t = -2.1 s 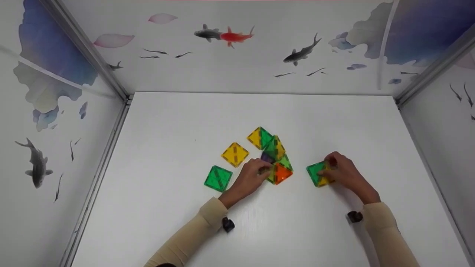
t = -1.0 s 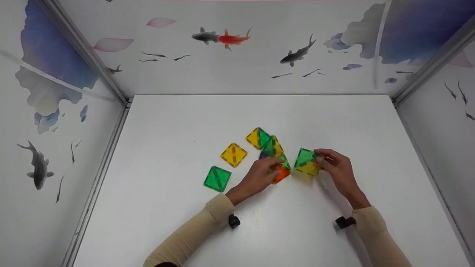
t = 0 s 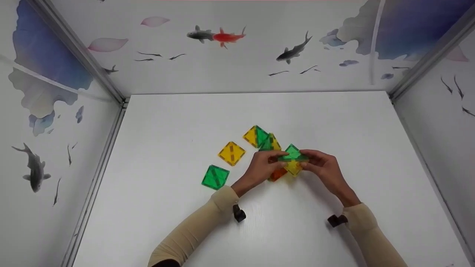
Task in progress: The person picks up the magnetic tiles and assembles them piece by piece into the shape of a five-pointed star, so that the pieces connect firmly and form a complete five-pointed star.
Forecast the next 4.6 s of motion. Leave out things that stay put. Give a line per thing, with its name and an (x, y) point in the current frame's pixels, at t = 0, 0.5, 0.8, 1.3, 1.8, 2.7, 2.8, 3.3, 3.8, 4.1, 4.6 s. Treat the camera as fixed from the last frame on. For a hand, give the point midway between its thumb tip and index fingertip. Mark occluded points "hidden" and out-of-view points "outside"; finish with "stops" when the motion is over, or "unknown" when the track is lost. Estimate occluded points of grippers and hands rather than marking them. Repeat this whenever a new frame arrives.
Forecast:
green and yellow magnetic tile pair: (293, 159) (291, 156) (289, 156) (284, 156) (281, 156) (289, 157) stops
left hand: (291, 159) (290, 157) (286, 157) (282, 158) (276, 157) (267, 154) (260, 153) (239, 149) (238, 149) (235, 148) (233, 150)
right hand: (302, 159) (304, 156) (302, 156) (297, 156) (296, 157) (305, 148) (304, 147) (305, 150) (305, 152) stops

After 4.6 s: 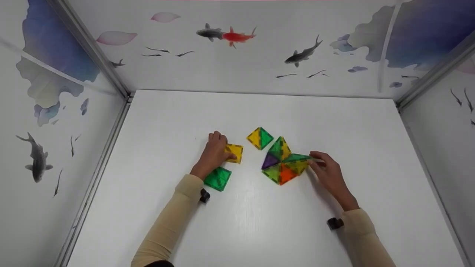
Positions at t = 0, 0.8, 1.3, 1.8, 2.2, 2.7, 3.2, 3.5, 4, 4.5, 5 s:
yellow magnetic tile pair: (234, 154) (234, 153) (246, 149) (255, 149) (266, 158) stops
left hand: (236, 151) (234, 147) (245, 143) (256, 148) (264, 156) (265, 156) (265, 156) (265, 156) (255, 144) (256, 138) (261, 136)
right hand: (312, 158) (316, 156) (309, 156) (300, 155) (290, 160) (277, 158) (276, 160) (276, 162) (284, 157) (291, 153) (300, 149)

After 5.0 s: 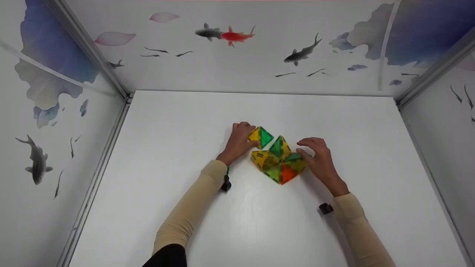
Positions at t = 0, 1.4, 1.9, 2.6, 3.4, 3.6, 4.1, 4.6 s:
yellow and green magnetic tile pair: (260, 137) (254, 138) (245, 137) (259, 148) (277, 164) (283, 167) (289, 173) (289, 174)
left hand: (261, 135) (256, 132) (245, 129) (257, 141) (277, 160) (282, 163) (289, 168) (290, 167)
right hand: (300, 148) (322, 148) (304, 150) (277, 156) (288, 169) (292, 174) (301, 179) (301, 179)

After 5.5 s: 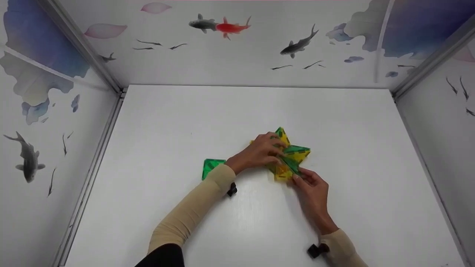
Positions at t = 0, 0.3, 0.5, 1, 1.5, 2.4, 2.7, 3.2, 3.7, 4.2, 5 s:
green and yellow magnetic tile pair: (298, 153) (298, 153) (298, 153) (297, 149) (295, 146) stops
left hand: (287, 161) (287, 159) (287, 159) (287, 157) (287, 155) (261, 147) (244, 149) (219, 160) (212, 170) (213, 169) (218, 159)
right hand: (299, 172) (298, 173) (296, 173) (296, 171) (298, 168) (297, 159) (277, 157) (239, 169) (226, 169) (225, 172) (235, 163)

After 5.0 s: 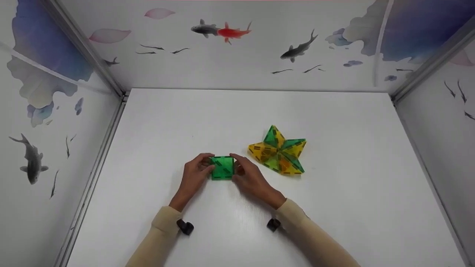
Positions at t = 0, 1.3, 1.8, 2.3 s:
green magnetic tile pair: (223, 168) (259, 166) (265, 164) (268, 164)
left hand: (219, 162) (255, 167) (262, 165) (265, 165)
right hand: (236, 166) (270, 163) (275, 159) (277, 158)

